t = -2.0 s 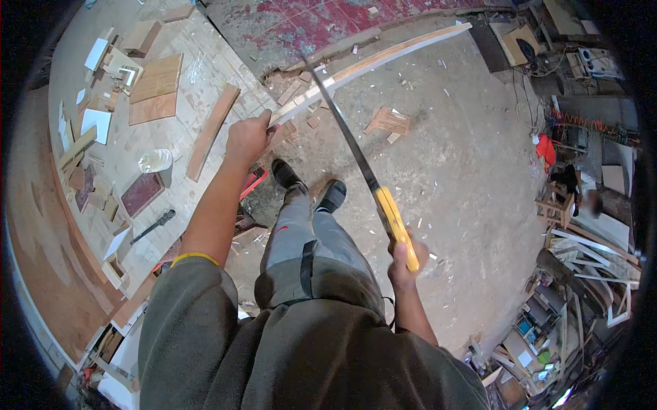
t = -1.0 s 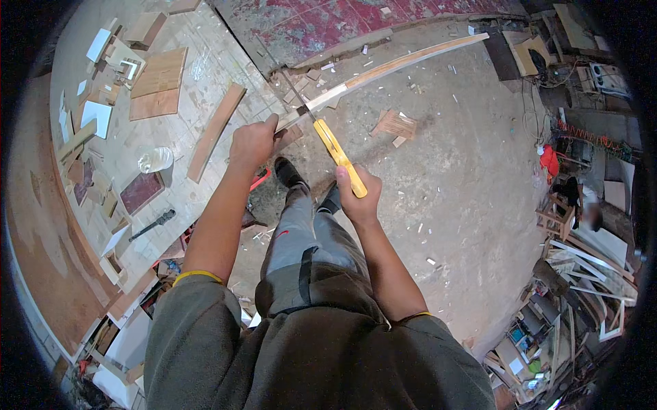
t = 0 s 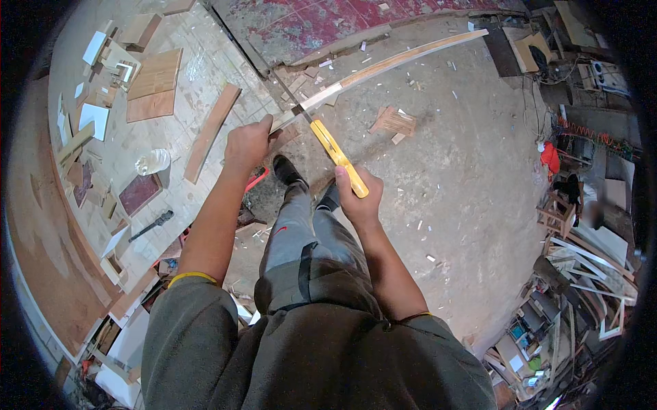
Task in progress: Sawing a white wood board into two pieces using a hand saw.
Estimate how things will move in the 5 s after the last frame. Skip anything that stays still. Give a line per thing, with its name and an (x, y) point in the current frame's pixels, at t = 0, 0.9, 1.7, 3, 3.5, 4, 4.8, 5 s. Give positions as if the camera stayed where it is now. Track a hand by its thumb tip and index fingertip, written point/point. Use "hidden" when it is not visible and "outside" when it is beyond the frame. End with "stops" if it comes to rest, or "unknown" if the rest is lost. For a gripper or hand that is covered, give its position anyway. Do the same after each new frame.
yellow-handled hand saw: (314, 123) (347, 194) (315, 131) (309, 126) (308, 125) (358, 210) (414, 179) (395, 147)
long white wood board: (357, 77) (365, 84) (358, 73) (359, 72) (357, 73) (365, 79) (336, 83) (335, 89)
left hand: (278, 132)/(265, 127) (275, 134)/(265, 125) (275, 130)/(261, 125) (272, 135)/(260, 127) (273, 134)/(260, 128) (271, 131)/(260, 122) (270, 140)/(253, 132) (268, 143)/(250, 136)
right hand: (334, 170)/(343, 185) (362, 244)/(366, 247) (337, 179)/(345, 189) (332, 170)/(339, 178) (327, 171)/(334, 181) (368, 250)/(373, 253) (442, 242)/(426, 249) (427, 208)/(415, 224)

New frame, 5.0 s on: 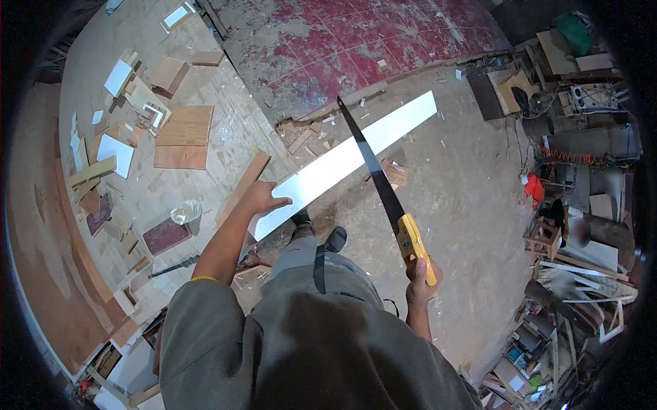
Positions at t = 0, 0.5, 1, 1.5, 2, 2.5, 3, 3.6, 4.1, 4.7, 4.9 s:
yellow-handled hand saw: (398, 215) (381, 185) (384, 166) (394, 165) (403, 163) (371, 176) (345, 174) (325, 182) (325, 183) (312, 178) (316, 179)
long white wood board: (346, 158) (334, 162) (344, 153) (349, 149) (344, 137) (351, 150) (354, 155) (355, 161) stops
left hand: (291, 203)/(272, 194) (295, 195)/(272, 193) (286, 188)/(278, 191) (289, 187)/(282, 184) (305, 196)/(287, 182) (294, 191)/(289, 180) (290, 181)/(286, 179) (290, 176)/(283, 172) (288, 177)/(283, 173) stops
right hand: (421, 259)/(412, 269) (407, 222)/(400, 236) (416, 197)/(414, 212) unknown

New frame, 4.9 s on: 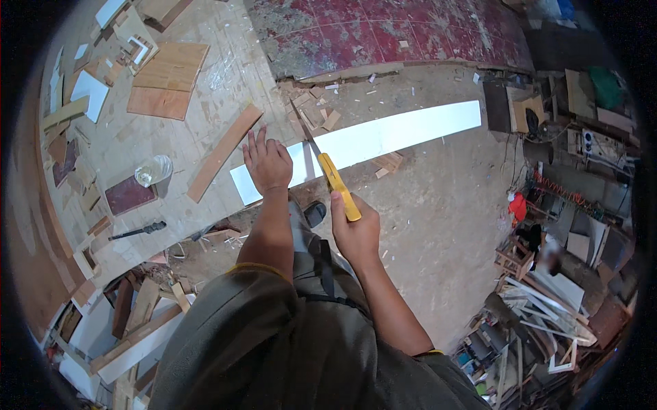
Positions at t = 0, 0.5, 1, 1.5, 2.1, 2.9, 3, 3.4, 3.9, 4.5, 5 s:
yellow-handled hand saw: (321, 158) (338, 207) (381, 204) (328, 160) (322, 148) (330, 170) (339, 173) (330, 171) (332, 173) (335, 179) (335, 178)
right hand: (334, 195)/(336, 209) (352, 253)/(353, 262) (399, 260)/(393, 267) (343, 200)/(346, 213) (337, 186)/(344, 203) (356, 210)/(360, 229) (360, 216)/(362, 233) (352, 213)/(354, 228) (355, 211)/(356, 226) (360, 225)/(364, 239) (360, 218)/(363, 236)

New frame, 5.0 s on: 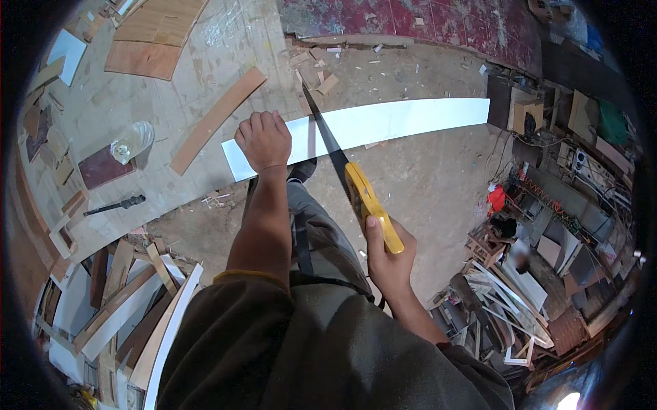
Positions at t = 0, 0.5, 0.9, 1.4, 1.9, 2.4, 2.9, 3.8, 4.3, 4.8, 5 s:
yellow-handled hand saw: (345, 168) (341, 161) (342, 162) (344, 158) (340, 158) (330, 134) (342, 155) (339, 160) (343, 170) (337, 146) (337, 143)
right hand: (369, 218)/(368, 234) (360, 213)/(357, 225) (356, 210)/(354, 225) (369, 219)/(370, 215) (360, 211)/(366, 190) (347, 192)/(349, 175) (362, 203)/(362, 187) (353, 213)/(356, 201) (356, 222)/(360, 210) (352, 204)/(354, 194) (352, 201)/(352, 192)

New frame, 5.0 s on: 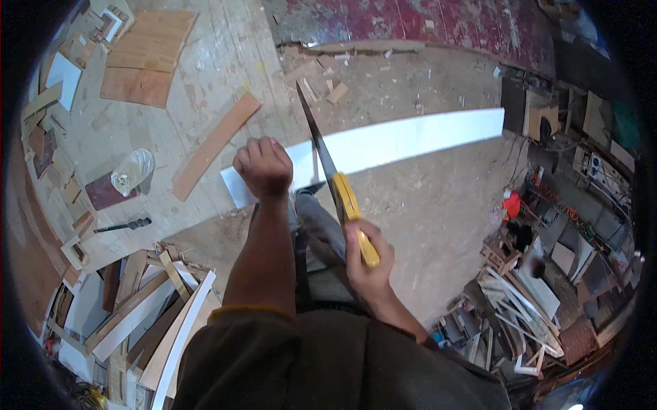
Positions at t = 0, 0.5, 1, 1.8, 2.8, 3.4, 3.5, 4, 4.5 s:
yellow-handled hand saw: (335, 177) (342, 199) (337, 181) (337, 196) (341, 194) (339, 190) (347, 219) (340, 192) (343, 199)
right hand: (351, 239)/(351, 230) (355, 255)/(357, 243) (349, 246)/(352, 235) (353, 256)/(355, 248) (358, 255)/(360, 247) (354, 250)/(356, 241) (358, 263)/(360, 255) (357, 255)/(359, 247) (357, 258)/(360, 251)

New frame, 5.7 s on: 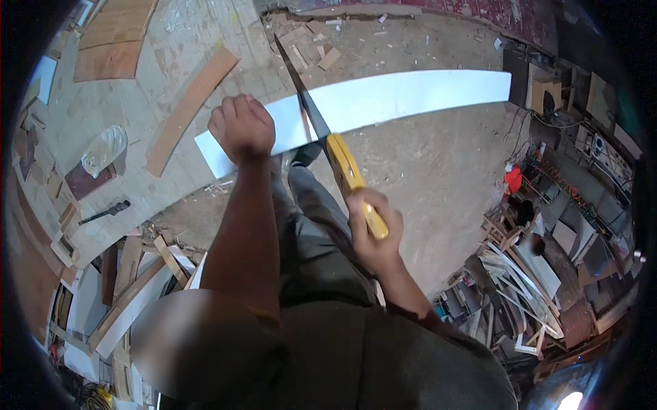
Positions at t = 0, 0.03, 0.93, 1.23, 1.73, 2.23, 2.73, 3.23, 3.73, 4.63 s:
yellow-handled hand saw: (330, 140) (333, 149) (335, 167) (335, 170) (328, 144) (371, 215) (361, 214) (347, 200) (331, 152) (336, 168)
right hand: (358, 235)/(360, 226) (359, 238)/(361, 229) (354, 236)/(359, 225) (352, 233)/(355, 221) (347, 218)/(352, 209) (392, 280)/(395, 274) (382, 287)/(388, 278) (364, 270)/(367, 261) (352, 238)/(353, 230) (358, 239)/(359, 227)

